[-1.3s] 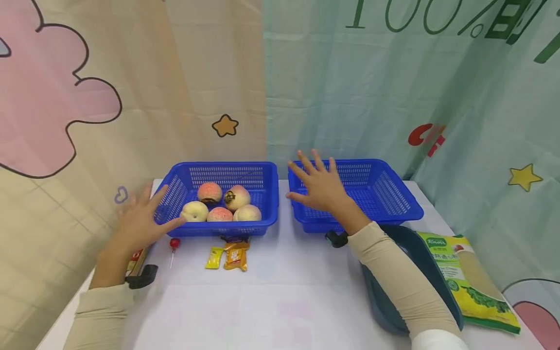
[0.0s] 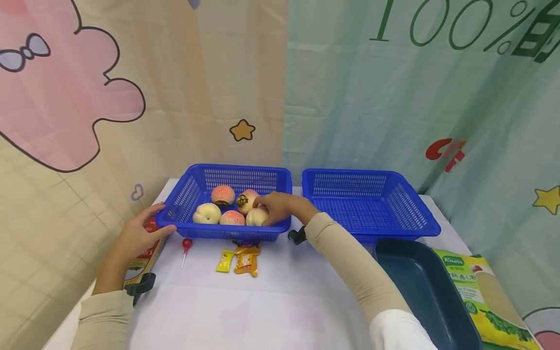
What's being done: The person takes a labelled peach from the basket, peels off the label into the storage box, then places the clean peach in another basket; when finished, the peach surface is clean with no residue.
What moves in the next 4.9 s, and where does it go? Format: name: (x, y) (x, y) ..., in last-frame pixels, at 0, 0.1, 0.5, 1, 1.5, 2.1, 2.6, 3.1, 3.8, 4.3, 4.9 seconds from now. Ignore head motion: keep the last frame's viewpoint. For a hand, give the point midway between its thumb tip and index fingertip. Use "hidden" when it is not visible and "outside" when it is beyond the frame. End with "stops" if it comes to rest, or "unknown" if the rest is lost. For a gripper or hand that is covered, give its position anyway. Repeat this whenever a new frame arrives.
pale yellow-pink peach: (256, 218) (258, 214) (285, 193) (321, 231) (311, 280) (300, 279) (294, 279) (299, 277) (301, 277) stops
black and gold sticker label: hidden hidden (286, 207) (321, 244) (318, 295) (311, 273) (298, 273) (294, 274) (300, 274) (308, 276) (342, 260)
left hand: (165, 216) (165, 216) (165, 216) (165, 215) (165, 215) (165, 215) (164, 216) (168, 213) (297, 277) (305, 278) (303, 276)
right hand: (255, 217) (256, 212) (283, 189) (321, 225) (310, 277) (296, 276) (289, 280) (296, 278) (297, 272) (308, 268) (345, 255)

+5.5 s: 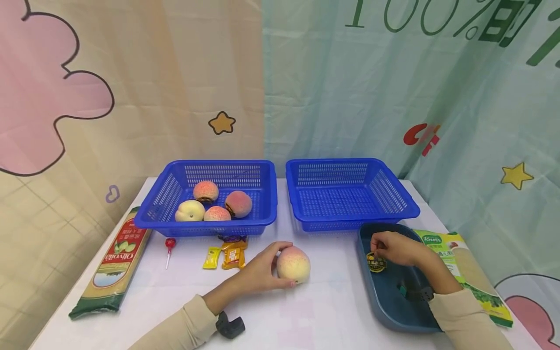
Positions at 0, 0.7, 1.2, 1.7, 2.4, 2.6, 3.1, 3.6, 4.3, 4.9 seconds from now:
pale yellow-pink peach: (293, 265) (292, 266) (293, 265) (298, 251) (315, 185) (316, 191) (317, 203) (317, 211) stops
left hand: (292, 265) (291, 265) (292, 265) (297, 253) (316, 184) (316, 190) (316, 201) (314, 209) (207, 182) (142, 218)
right hand: (373, 255) (368, 249) (375, 253) (400, 202) (407, 207) (409, 207) (410, 207) (410, 206) (409, 201) (274, 166)

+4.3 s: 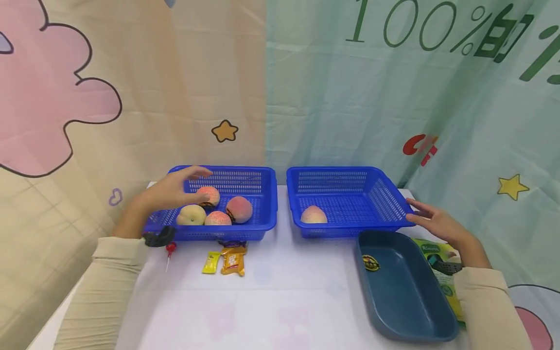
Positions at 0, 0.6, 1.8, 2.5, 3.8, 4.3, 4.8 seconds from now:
pink blushed peach: (239, 209) (239, 209) (249, 193) (300, 275) (304, 267) stops
black and gold sticker label: (230, 215) (230, 215) (241, 194) (294, 281) (307, 262) (305, 258) (307, 263)
left hand: (209, 187) (145, 221) (145, 220) (144, 221) (204, 236) (295, 268) (304, 269)
right hand: (407, 209) (275, 172) (246, 192) (298, 273) (301, 266) (301, 261) (308, 258)

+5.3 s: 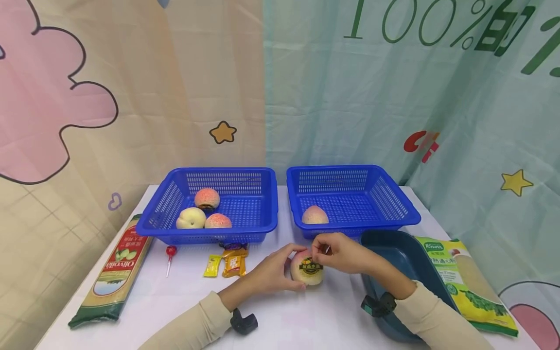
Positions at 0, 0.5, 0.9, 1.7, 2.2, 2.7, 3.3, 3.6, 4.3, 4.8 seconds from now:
pink blushed peach: (307, 268) (306, 266) (306, 266) (306, 266) (306, 267) (306, 266) (312, 244) (316, 182) (319, 185) (316, 196)
black and gold sticker label: (311, 265) (392, 258) (394, 263) stops
left hand: (306, 271) (305, 270) (305, 269) (304, 269) (304, 269) (304, 268) (308, 245) (314, 181) (316, 184) (314, 196)
right hand: (314, 260) (391, 251) (395, 255) (398, 257) (392, 214) (403, 207) (408, 210) stops

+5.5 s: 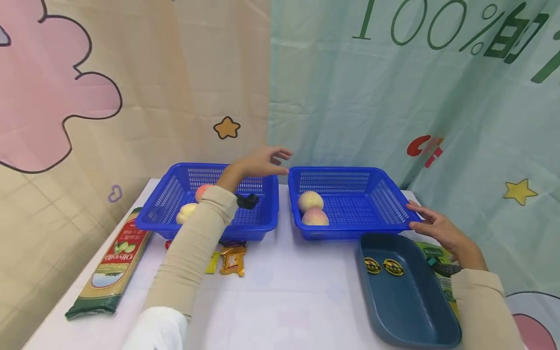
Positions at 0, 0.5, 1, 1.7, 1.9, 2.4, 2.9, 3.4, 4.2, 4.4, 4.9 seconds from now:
cream peach with red tip: (218, 219) (218, 219) (218, 219) (216, 219) (217, 218) (224, 199) (279, 212) (299, 282) (302, 266) stops
black and gold sticker label: hidden hidden hidden hidden hidden (214, 203) (269, 216) (291, 289) (305, 262) stops
left hand: (287, 164) (167, 203) (151, 216) (151, 215) unknown
right hand: (411, 215) (403, 189) (272, 168) (210, 218) (212, 222) (220, 198) (277, 212) (298, 279) (302, 266) (303, 266) (305, 260)

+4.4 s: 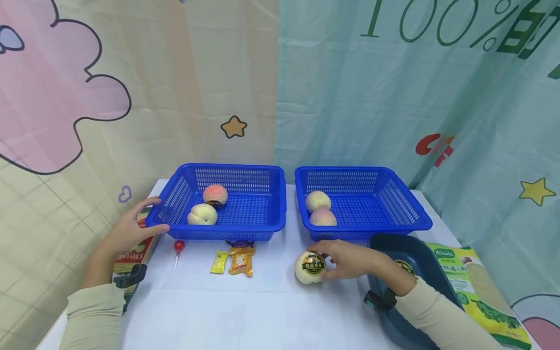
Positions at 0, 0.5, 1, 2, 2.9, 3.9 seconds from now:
cream peach with red tip: (310, 267) (311, 268) (311, 267) (311, 267) (311, 267) (342, 196)
black and gold sticker label: (312, 263) (313, 266) (315, 264) (395, 269) (389, 288) (388, 289)
left hand: (160, 212) (275, 262) (312, 271) (311, 270) (311, 270) (342, 199)
right hand: (311, 268) (313, 262) (319, 261) (399, 265) (389, 283) (419, 215)

